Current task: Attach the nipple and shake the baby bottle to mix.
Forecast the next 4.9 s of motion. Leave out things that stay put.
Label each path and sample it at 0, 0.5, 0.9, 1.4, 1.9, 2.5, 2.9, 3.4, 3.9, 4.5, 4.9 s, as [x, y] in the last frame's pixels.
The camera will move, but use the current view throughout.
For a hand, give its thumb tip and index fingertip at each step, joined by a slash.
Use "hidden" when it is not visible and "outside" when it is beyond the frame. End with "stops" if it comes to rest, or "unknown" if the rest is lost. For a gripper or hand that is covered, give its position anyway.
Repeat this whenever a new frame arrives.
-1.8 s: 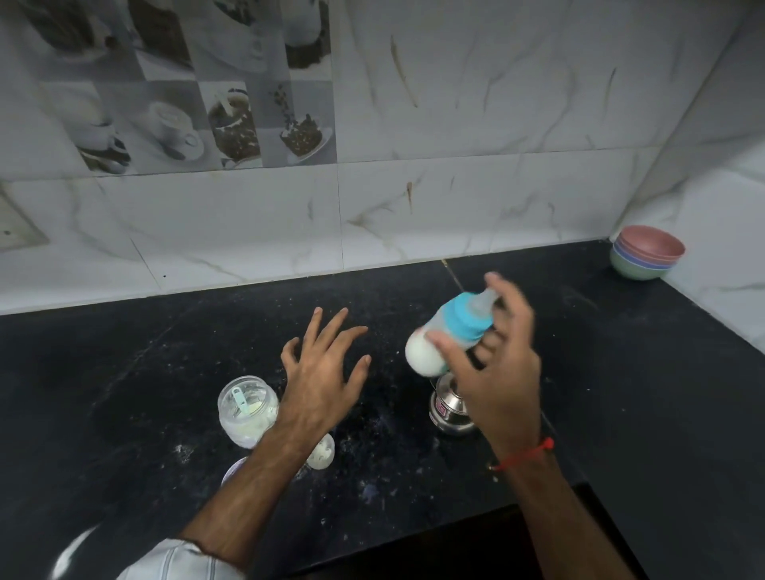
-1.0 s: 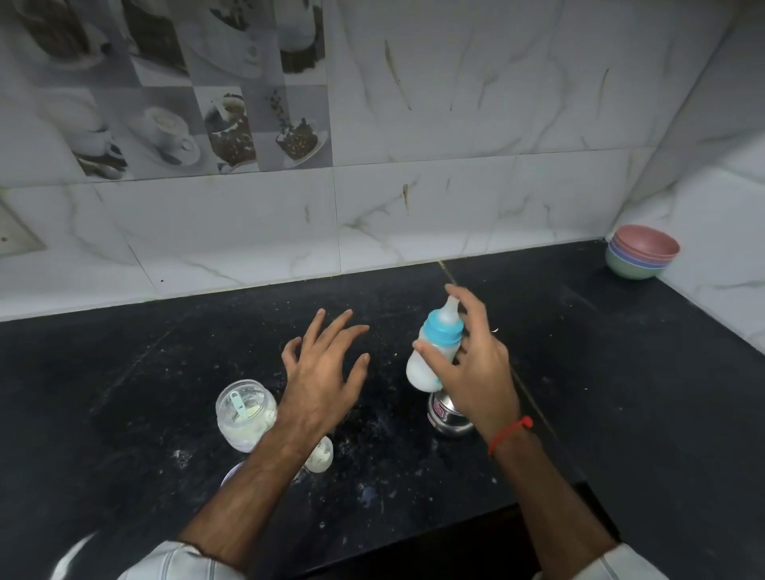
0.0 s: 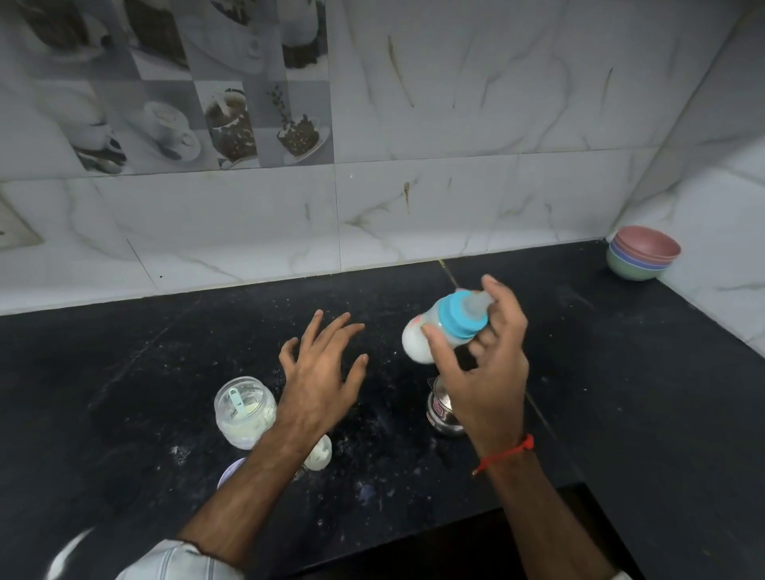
baby bottle with blue collar: [445, 325] [462, 300] [447, 292] [431, 320] [434, 323] [442, 304] [425, 340] [416, 344] [429, 344] [434, 330] [431, 344]
left hand: [363, 356]/[359, 323] [360, 343]/[359, 315] [349, 336]/[350, 309] [352, 335]/[353, 306] [356, 338]/[357, 309] [352, 340]/[355, 312] [372, 348]/[372, 317] [409, 381]/[405, 360] [382, 341]/[369, 297] [367, 336]/[365, 315] [369, 338]/[365, 315]
right hand: [427, 334]/[478, 284] [447, 307]/[504, 252] [429, 296]/[471, 251] [417, 317]/[456, 271] [420, 324]/[457, 275] [427, 316]/[474, 268] [409, 339]/[444, 288] [404, 353]/[447, 284] [405, 354]/[444, 290] [415, 334]/[463, 279] [406, 353]/[441, 291]

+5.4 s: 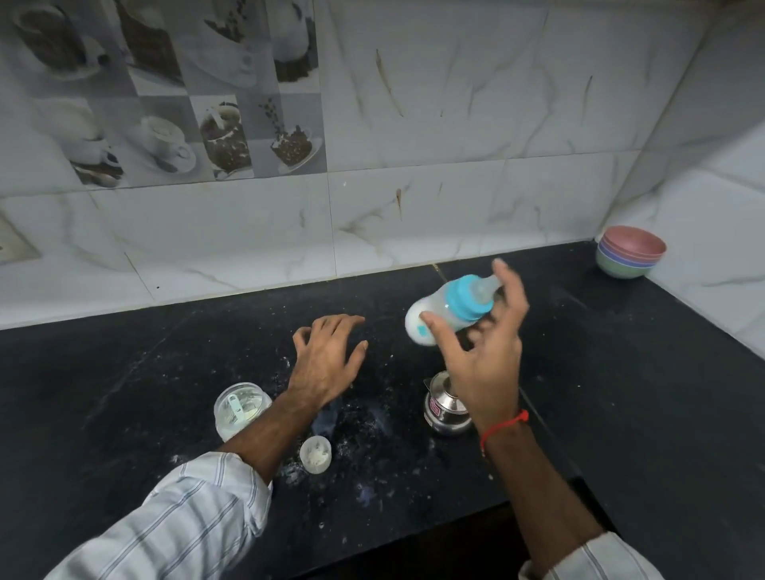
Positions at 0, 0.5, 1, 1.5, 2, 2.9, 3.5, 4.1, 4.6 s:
baby bottle with blue collar: [451, 309] [430, 344] [434, 367] [449, 330] [437, 350] [428, 362] [432, 350] [430, 345] [449, 321]
right hand: [428, 323]/[491, 267] [414, 350]/[449, 297] [415, 373]/[443, 318] [425, 343]/[469, 293] [416, 355]/[453, 301] [410, 364]/[438, 309] [416, 353]/[441, 302] [415, 343]/[439, 292] [433, 336]/[483, 290]

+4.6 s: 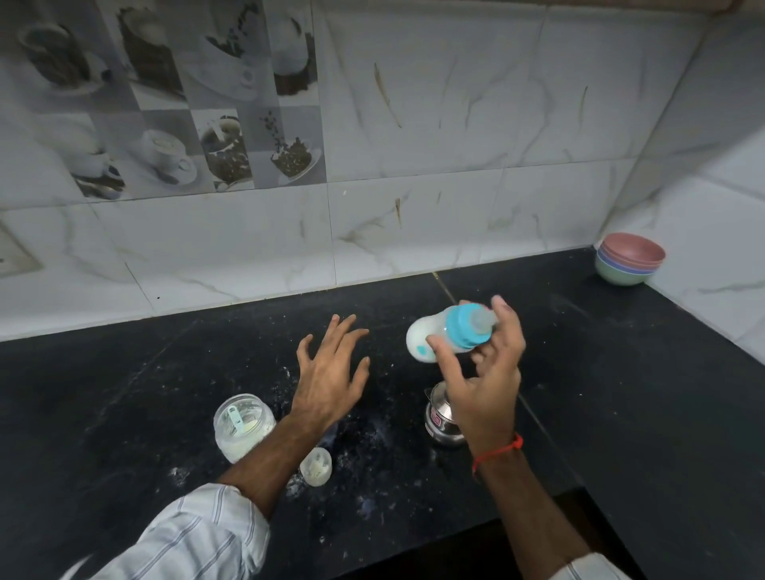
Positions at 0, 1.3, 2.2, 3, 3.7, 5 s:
baby bottle with blue collar: [448, 331] [433, 342] [432, 339] [421, 347] [440, 327] [418, 372]
left hand: [364, 359]/[362, 329] [364, 355]/[362, 326] [362, 354]/[354, 315] [364, 354]/[359, 317] stops
right hand: [433, 347]/[482, 300] [422, 345]/[452, 298] [418, 340]/[448, 289] [406, 347]/[433, 296] [423, 341]/[455, 297] [404, 368]/[419, 323]

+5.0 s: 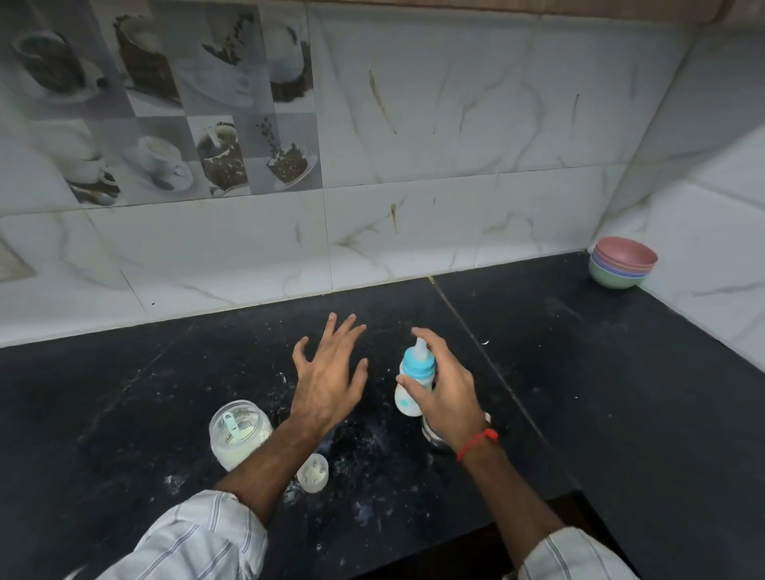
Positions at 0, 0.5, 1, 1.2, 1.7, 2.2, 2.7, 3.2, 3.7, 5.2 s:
baby bottle with blue collar: [415, 377] [433, 349] [446, 322] [436, 351] [446, 330] [426, 361] [434, 336] [429, 349] [414, 365] [431, 349]
left hand: [362, 359]/[359, 325] [399, 354]/[410, 348] [431, 392]/[393, 323] [396, 364]/[365, 318] [371, 357]/[361, 335] [375, 356]/[366, 338] [370, 354]/[362, 335] [371, 357]/[364, 337] [380, 354]/[405, 381] [395, 349]/[414, 358]
right hand: [401, 373]/[416, 328] [439, 345]/[468, 301] [428, 325]/[480, 268] [417, 349]/[449, 298] [421, 339]/[475, 293] [404, 359]/[433, 313] [410, 347]/[454, 300] [413, 348]/[455, 300] [407, 361]/[442, 314] [430, 350]/[469, 289]

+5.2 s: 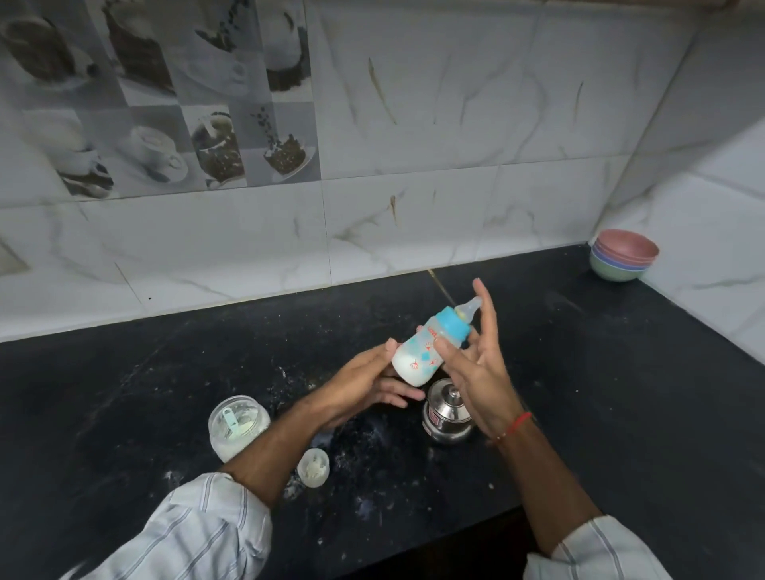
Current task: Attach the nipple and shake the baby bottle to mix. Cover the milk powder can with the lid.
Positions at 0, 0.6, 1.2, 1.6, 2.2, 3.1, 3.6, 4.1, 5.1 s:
baby bottle with blue collar: [433, 343] [434, 314] [459, 306] [419, 346] [372, 399] [302, 419] stops
glass jar of milk powder: [239, 427] [239, 427] [239, 427] [239, 427] [239, 427] [230, 434] [221, 430] [190, 436] [216, 437]
round lavender jar lid: hidden hidden hidden hidden [258, 512] [258, 512] [247, 511] [253, 496] [314, 398]
left hand: [396, 344]/[415, 353] [425, 355]/[395, 300] [383, 349]/[359, 278] [376, 347]/[362, 300] [345, 369]/[345, 346] [259, 457]/[210, 417] [257, 452]/[216, 411] [228, 453]/[186, 419] [252, 457]/[203, 420]
right hand: [432, 345]/[472, 283] [445, 322]/[483, 267] [431, 322]/[486, 268] [405, 348]/[437, 288] [369, 404]/[400, 339] [297, 487]/[291, 434] [231, 559]/[224, 497] [244, 526]/[254, 515] [325, 397]/[319, 400]

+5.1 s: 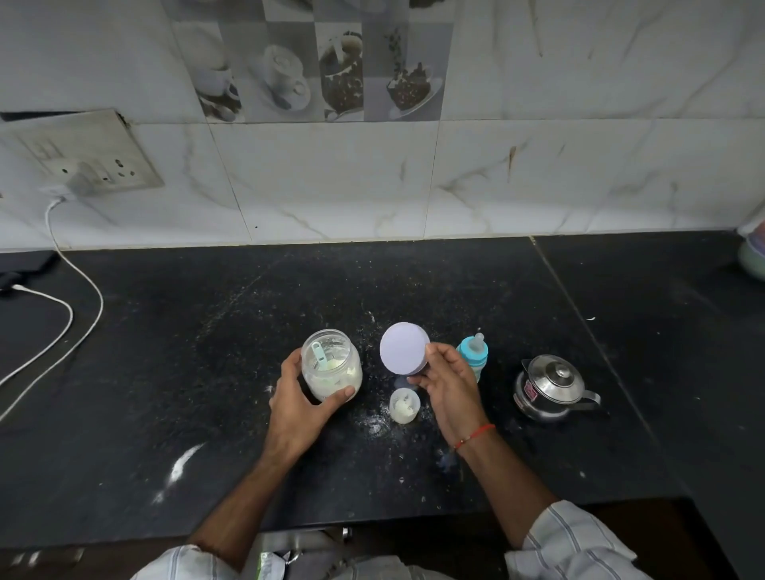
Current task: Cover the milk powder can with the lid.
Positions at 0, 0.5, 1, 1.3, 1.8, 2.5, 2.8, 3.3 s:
glass jar of milk powder: [331, 366] [347, 366] [345, 365] [349, 363] [350, 359] [367, 360] [377, 358] [356, 327]
round lavender jar lid: [404, 348] [366, 329] [365, 335] [373, 331] [382, 341] [395, 332] [397, 333] [365, 302]
left hand: [353, 391]/[308, 348] [369, 391]/[331, 336] [371, 383]/[333, 327] [374, 382]/[341, 323] [371, 391]/[358, 321] [389, 384]/[381, 317] [404, 394]/[390, 318] [383, 345]/[343, 300]
right hand: [425, 349]/[420, 351] [389, 318]/[376, 320] [389, 339]/[362, 310] [361, 354]/[357, 298] [362, 353]/[368, 322] [373, 335]/[376, 308] [378, 337]/[393, 313] [451, 296]/[446, 285]

